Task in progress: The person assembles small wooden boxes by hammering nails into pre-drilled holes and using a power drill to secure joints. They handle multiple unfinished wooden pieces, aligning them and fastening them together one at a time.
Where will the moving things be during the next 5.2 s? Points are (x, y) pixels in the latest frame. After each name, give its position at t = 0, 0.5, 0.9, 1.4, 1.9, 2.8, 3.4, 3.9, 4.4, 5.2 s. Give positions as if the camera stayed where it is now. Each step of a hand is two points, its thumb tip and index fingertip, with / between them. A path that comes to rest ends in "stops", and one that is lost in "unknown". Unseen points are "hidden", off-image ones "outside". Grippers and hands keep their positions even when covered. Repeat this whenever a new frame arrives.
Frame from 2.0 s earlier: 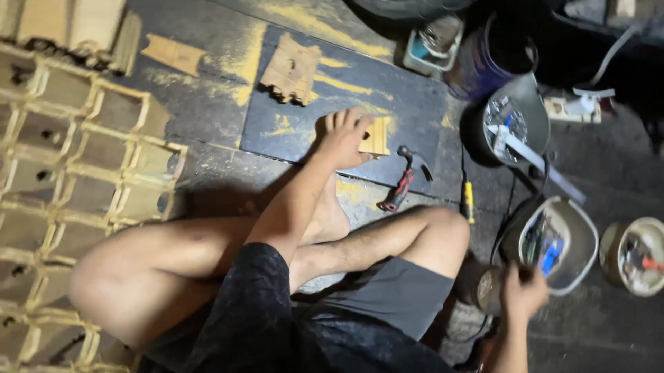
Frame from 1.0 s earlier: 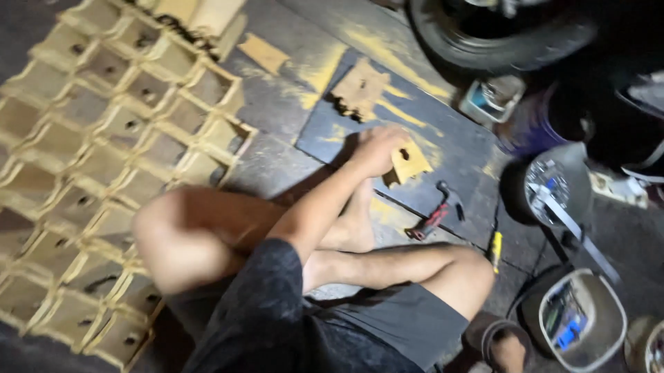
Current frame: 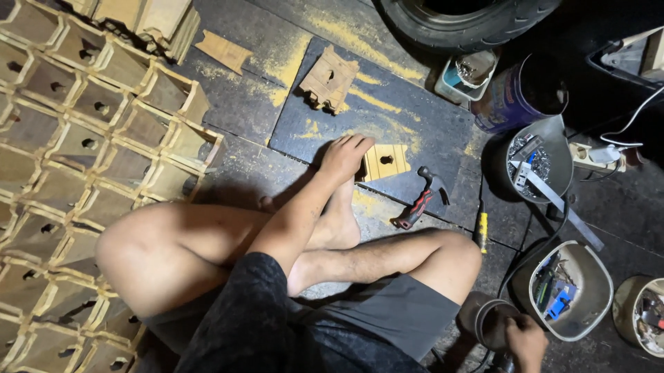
claw hammer with red and black handle: (421, 200) (421, 200) (421, 200) (421, 200) (421, 200) (423, 192) (404, 199) (398, 194) (398, 192) (448, 209)
left hand: (349, 154)/(374, 141) (355, 150)/(383, 135) (368, 175)/(374, 156) (369, 176)/(361, 172) (369, 174)/(359, 176) (367, 174)/(362, 173) (368, 174)/(362, 172) (367, 175)/(361, 172) (368, 175)/(361, 173) (373, 167)/(365, 147)
right hand: (509, 317)/(513, 315) (512, 266)/(514, 267) (398, 176)/(400, 175) (379, 171)/(383, 170) (375, 174)/(379, 171) (408, 205)/(432, 186) (389, 209)/(398, 203) (385, 209)/(396, 197) (384, 209)/(393, 198) (423, 217)/(445, 200)

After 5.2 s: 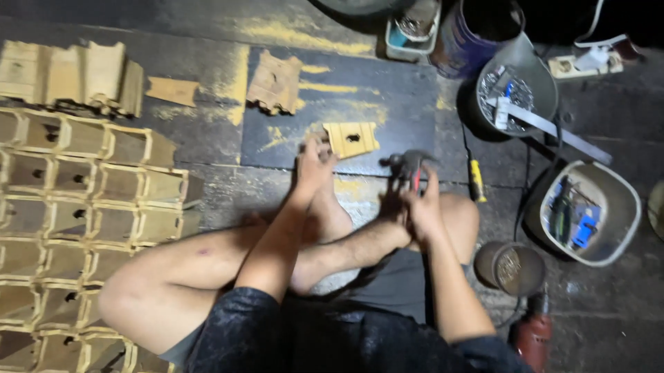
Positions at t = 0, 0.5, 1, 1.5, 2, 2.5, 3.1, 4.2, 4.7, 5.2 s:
claw hammer with red and black handle: (413, 176) (389, 186) (389, 186) (389, 186) (389, 186) (389, 186) (389, 186) (404, 166) (379, 164) (388, 168)
left hand: (338, 156)/(326, 139) (352, 140)/(329, 111) (345, 143)/(323, 110) (344, 133)/(329, 136) (345, 133)/(333, 138) stops
right hand: (403, 189)/(421, 166) (492, 215)/(500, 206) (511, 269)/(517, 259) (510, 261)/(513, 256) (506, 216)/(510, 217) (368, 154)/(364, 149) (362, 152)/(368, 144) (391, 183)/(415, 155) (379, 185)/(387, 167) (381, 185)/(393, 161)

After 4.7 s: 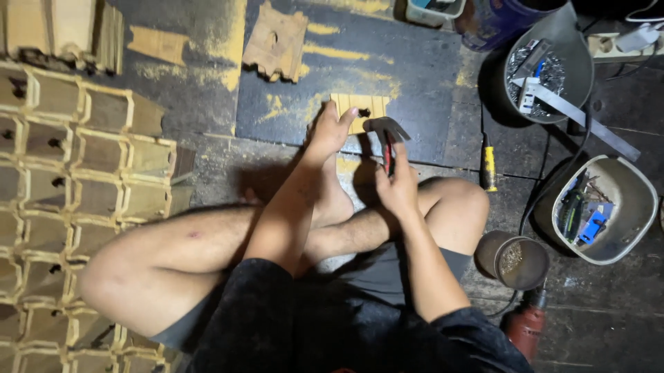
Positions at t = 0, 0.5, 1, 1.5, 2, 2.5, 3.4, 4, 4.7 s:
small grooved wooden box with a hole: (361, 112) (361, 116) (360, 115) (351, 110) (360, 113) (363, 117) (357, 119) (368, 126) (360, 133)
claw hammer with red and black handle: (388, 147) (398, 152) (388, 150) (435, 149) (411, 161) stops
left hand: (355, 111)/(337, 110) (353, 113)/(341, 113) (356, 111)/(336, 109) (355, 110)/(336, 94) (377, 110)/(379, 77) (356, 141)/(381, 92) (375, 151)/(363, 127) (347, 156)/(366, 142) (335, 122)/(339, 109)
right hand: (385, 169)/(395, 150) (387, 169)/(402, 144) (384, 169)/(394, 153) (413, 162)/(435, 141) (509, 217)/(522, 212) (502, 259)/(504, 253) (506, 187)/(511, 188) (438, 176)/(441, 173) (374, 125)/(373, 124)

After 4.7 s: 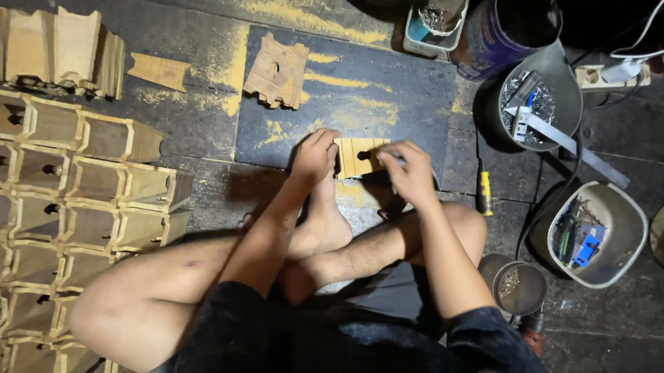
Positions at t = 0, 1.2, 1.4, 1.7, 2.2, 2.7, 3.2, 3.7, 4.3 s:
claw hammer with red and black handle: (399, 201) (399, 201) (399, 201) (410, 183) (419, 178) (368, 166) (387, 165) (379, 164) (385, 164)
left hand: (338, 145)/(342, 133) (338, 146)/(340, 137) (340, 148)/(340, 137) (339, 151)/(343, 134) (338, 149)/(346, 144) (339, 148)/(345, 148) (340, 147)/(345, 135) (339, 148)/(338, 133) (338, 147)/(338, 134)
right hand: (378, 153)/(378, 151) (347, 147)/(354, 144) (354, 155)/(370, 138) (399, 185)/(419, 178) (408, 193)/(426, 175) (369, 188)/(374, 161) (380, 184)/(393, 156) (371, 186)/(382, 166) (371, 184)/(386, 162)

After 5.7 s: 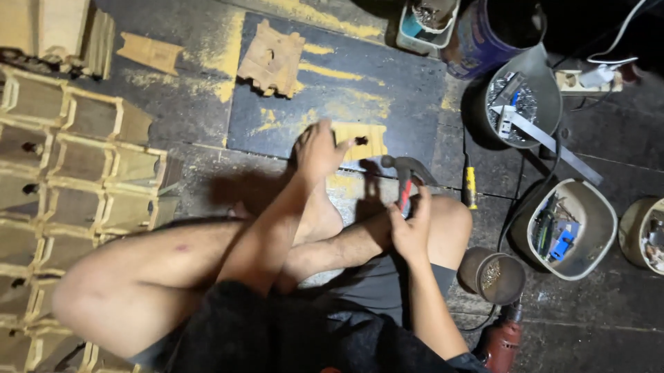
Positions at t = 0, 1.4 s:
claw hammer with red and black handle: (405, 186) (392, 132)
left hand: (355, 144)/(334, 124) (368, 163)/(358, 112)
right hand: (393, 203)/(418, 177) (407, 152)/(384, 120)

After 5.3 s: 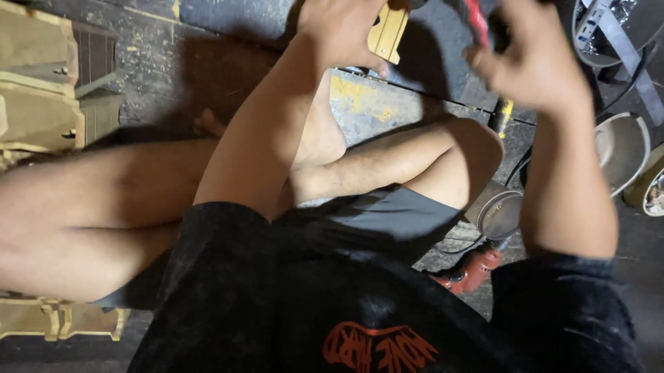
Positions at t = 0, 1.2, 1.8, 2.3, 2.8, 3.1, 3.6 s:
small grooved wooden box with a hole: (386, 31) (399, 13) (392, 36) (397, 20) (391, 22) (396, 7) (390, 29)
claw hammer with red and black handle: (475, 21) (419, 69) (431, 86) (438, 79) (415, 83) (440, 62) (426, 82)
left hand: (388, 78)/(381, 7) (388, 66)/(376, 22) (379, 63)/outside (377, 46)/outside (375, 55)/outside (384, 44)/outside (376, 61)/outside
right hand: (480, 52)/(482, 21) (429, 110)/(425, 66) (421, 121)/(435, 86) (427, 110)/(445, 64) (418, 117)/(428, 73) (423, 113)/(437, 73) (416, 122)/(424, 83)

